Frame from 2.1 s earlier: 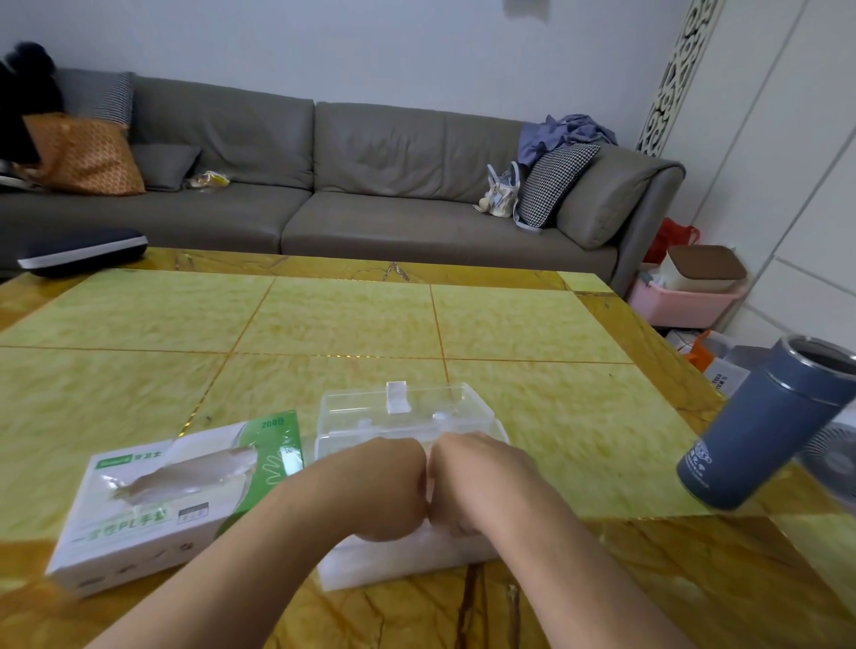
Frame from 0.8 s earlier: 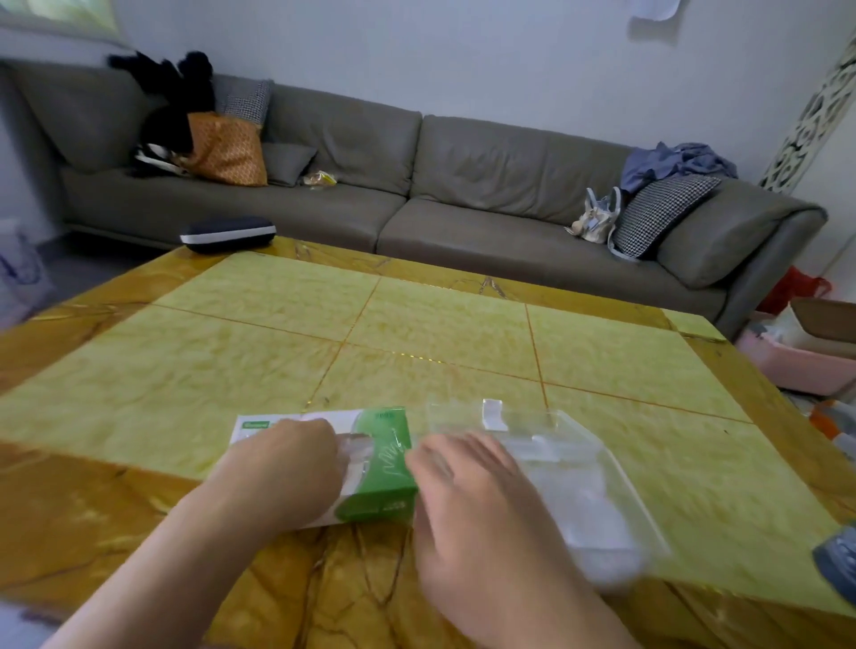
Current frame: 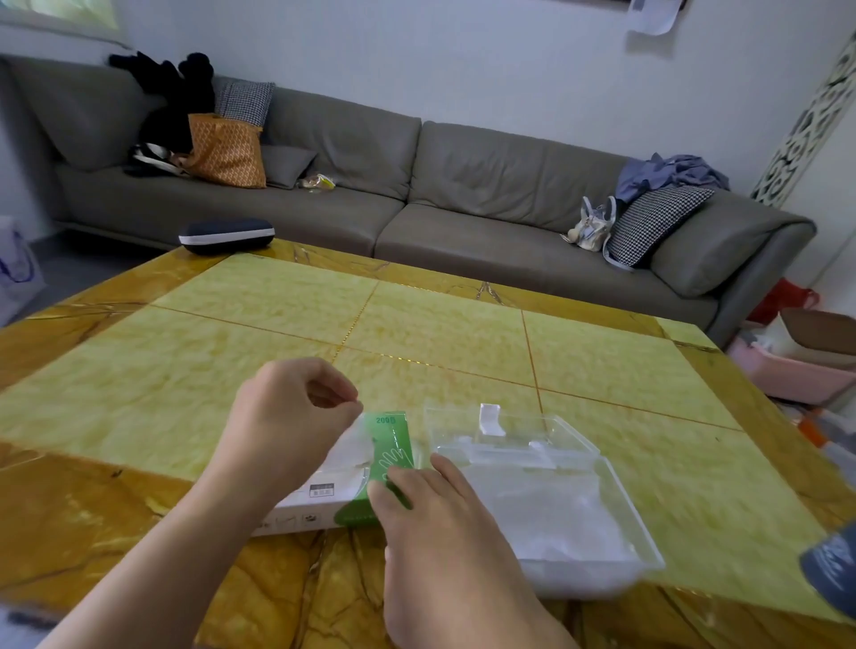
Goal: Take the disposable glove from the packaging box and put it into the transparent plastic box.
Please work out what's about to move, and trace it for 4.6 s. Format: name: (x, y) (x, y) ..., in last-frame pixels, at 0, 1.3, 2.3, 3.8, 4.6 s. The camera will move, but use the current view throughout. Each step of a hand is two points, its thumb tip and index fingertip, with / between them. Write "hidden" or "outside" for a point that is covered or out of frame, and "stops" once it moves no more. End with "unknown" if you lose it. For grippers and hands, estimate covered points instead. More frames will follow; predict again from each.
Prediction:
clear disposable plastic glove: (348, 442) (442, 496) (509, 479) (533, 527) (533, 517)
left hand: (356, 402)/(353, 400) (455, 442)/(418, 496) (398, 371)/(404, 374) (524, 553)/(524, 516) (526, 541)/(504, 510)
right hand: (391, 544)/(371, 462) (497, 408)/(516, 351) (583, 415)/(582, 431) (578, 523)/(580, 540) (549, 552)/(560, 544)

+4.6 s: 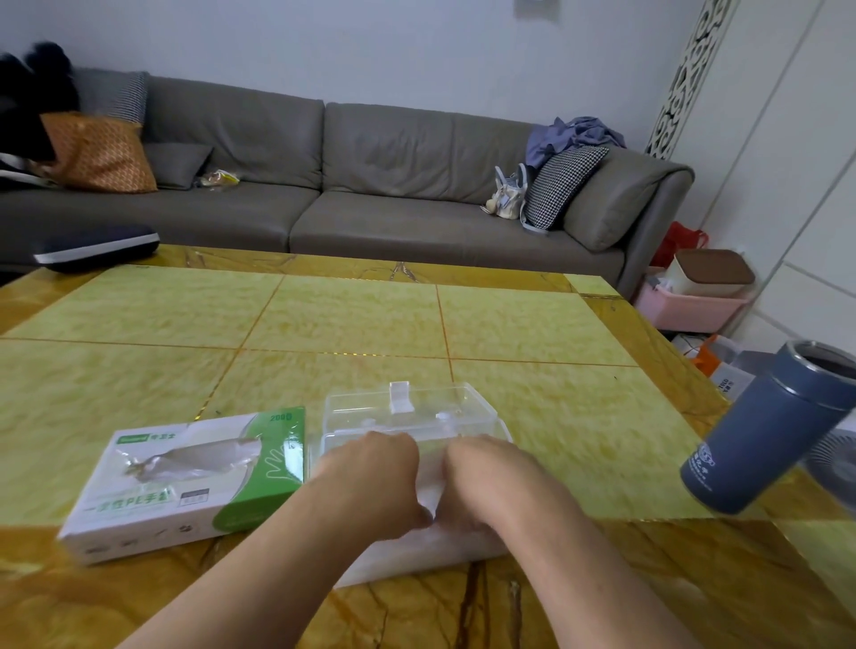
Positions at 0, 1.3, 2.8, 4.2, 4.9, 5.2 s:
clear disposable plastic glove: hidden hidden (216, 469) (285, 457) (342, 467) (360, 480)
left hand: (424, 509)/(396, 484) (215, 468)/(204, 498) (203, 449)/(201, 484) (255, 360)/(313, 436) (278, 381)/(302, 437) (306, 426)/(308, 447)
right hand: (449, 514)/(459, 504) (280, 575)/(262, 503) (279, 549)/(255, 495) (321, 366)/(334, 364) (373, 404)/(386, 383) (414, 376)/(409, 403)

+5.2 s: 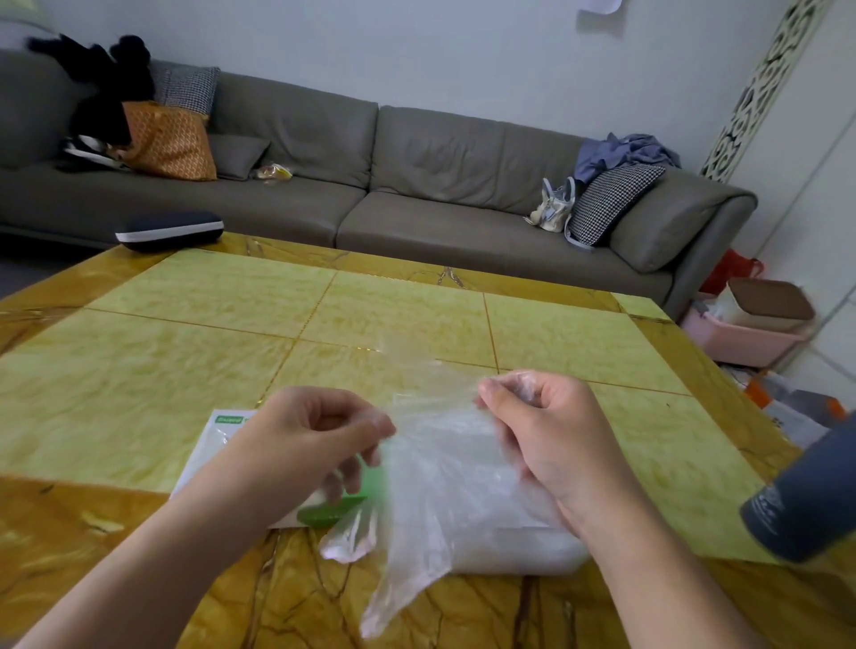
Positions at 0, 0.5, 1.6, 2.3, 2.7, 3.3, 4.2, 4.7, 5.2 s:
clear disposable plastic glove: (435, 482) (490, 485) (491, 506) (477, 500) (469, 479) hidden hidden hidden hidden
clear disposable plastic glove: hidden hidden hidden hidden hidden hidden (307, 447) (286, 437) (329, 376)
left hand: (388, 424)/(388, 444) (469, 418)/(496, 421) (482, 524)/(481, 497) (422, 519)/(465, 473) (503, 513)/(464, 545) (289, 434)/(272, 465) (319, 442)/(302, 435) (262, 389)/(261, 406) (277, 326)/(298, 366)
right hand: (489, 385)/(483, 411) (520, 401)/(543, 434) (518, 499)/(528, 504) (507, 529)/(502, 467) (509, 509)/(513, 480) (413, 438)/(391, 386) (350, 532)/(322, 466) (351, 531)/(320, 456) (381, 440)/(384, 401)

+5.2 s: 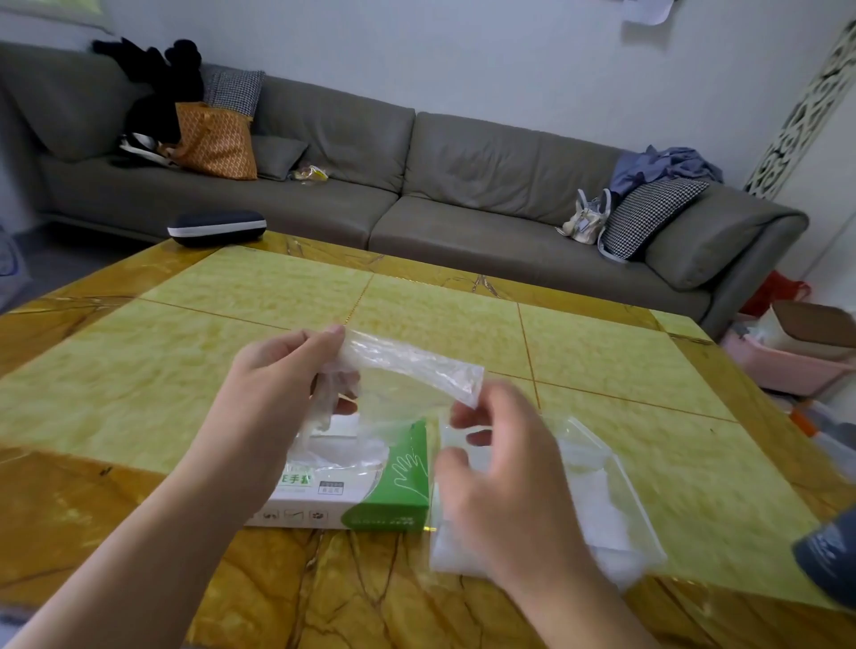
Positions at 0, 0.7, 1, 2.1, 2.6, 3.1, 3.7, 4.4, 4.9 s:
clear disposable plastic glove: (388, 381) (455, 425) (472, 439) (560, 491) (541, 521) (529, 514) (516, 508) hidden hidden
left hand: (340, 329)/(355, 369) (409, 380)/(422, 411) (395, 350)/(413, 389) (535, 520)/(505, 506) (515, 529)/(509, 521) (527, 537)/(515, 521) (507, 471)/(539, 478) (342, 461)/(342, 474) (375, 446)/(358, 436)
right hand: (438, 449)/(442, 410) (539, 400)/(524, 420) (556, 401)/(547, 434) (612, 468)/(635, 482) (584, 454)/(591, 462) (554, 540)/(540, 517) (562, 515)/(550, 520) (399, 544)/(375, 508) (403, 545)/(374, 482)

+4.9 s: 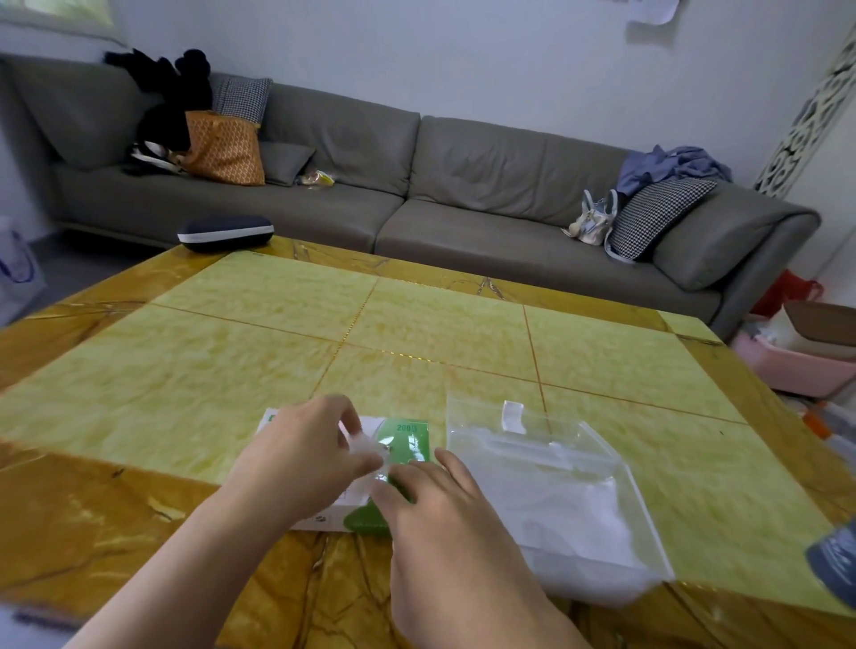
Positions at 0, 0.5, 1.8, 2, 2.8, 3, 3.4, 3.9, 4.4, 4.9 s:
clear disposable plastic glove: (366, 448) (365, 361) (469, 476) (480, 462) (489, 463) (487, 465) (548, 493) (559, 500) (555, 522) (542, 516)
left hand: (380, 448)/(363, 438) (316, 325)/(329, 345) (451, 435)/(451, 434) (422, 403)/(439, 415) (397, 336)/(423, 385) (418, 386)/(415, 399) (529, 439)/(547, 439) (518, 525)/(532, 475) (519, 548)/(516, 523) (533, 502)/(538, 477)
right hand: (408, 546)/(379, 484) (400, 526)/(372, 471) (525, 410)/(515, 444) (541, 409)/(527, 440) (538, 418)/(529, 451) (551, 414)/(538, 445) (599, 445)/(597, 482) (624, 484)/(628, 495) (619, 443)/(601, 438) (587, 515)/(555, 510)

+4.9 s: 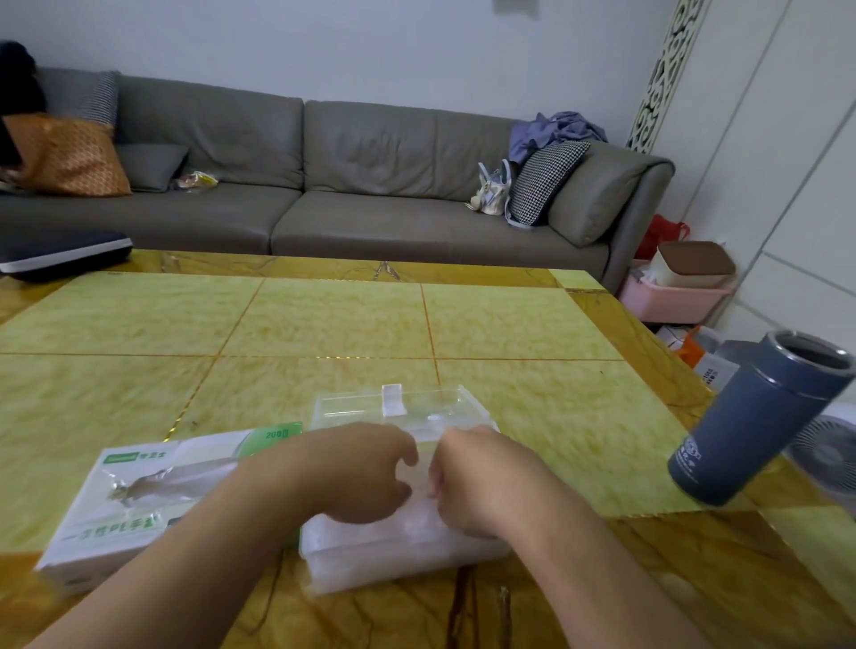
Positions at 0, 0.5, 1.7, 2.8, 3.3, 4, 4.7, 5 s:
clear disposable plastic glove: hidden hidden hidden (228, 479) (207, 469) (203, 446) (214, 374) (275, 406)
left hand: (407, 482)/(417, 454) (386, 529)/(395, 496) (185, 446)/(162, 486) (209, 486)/(203, 523) (221, 459)/(207, 446) (199, 468)/(185, 403) (165, 367)/(188, 398) (203, 384)/(233, 419)
right hand: (460, 482)/(435, 483) (448, 499)/(442, 487) (382, 448)/(361, 412) (278, 582)/(253, 525) (274, 565)/(248, 513) (263, 556)/(232, 494) (239, 458)/(244, 409) (311, 379)/(304, 423)

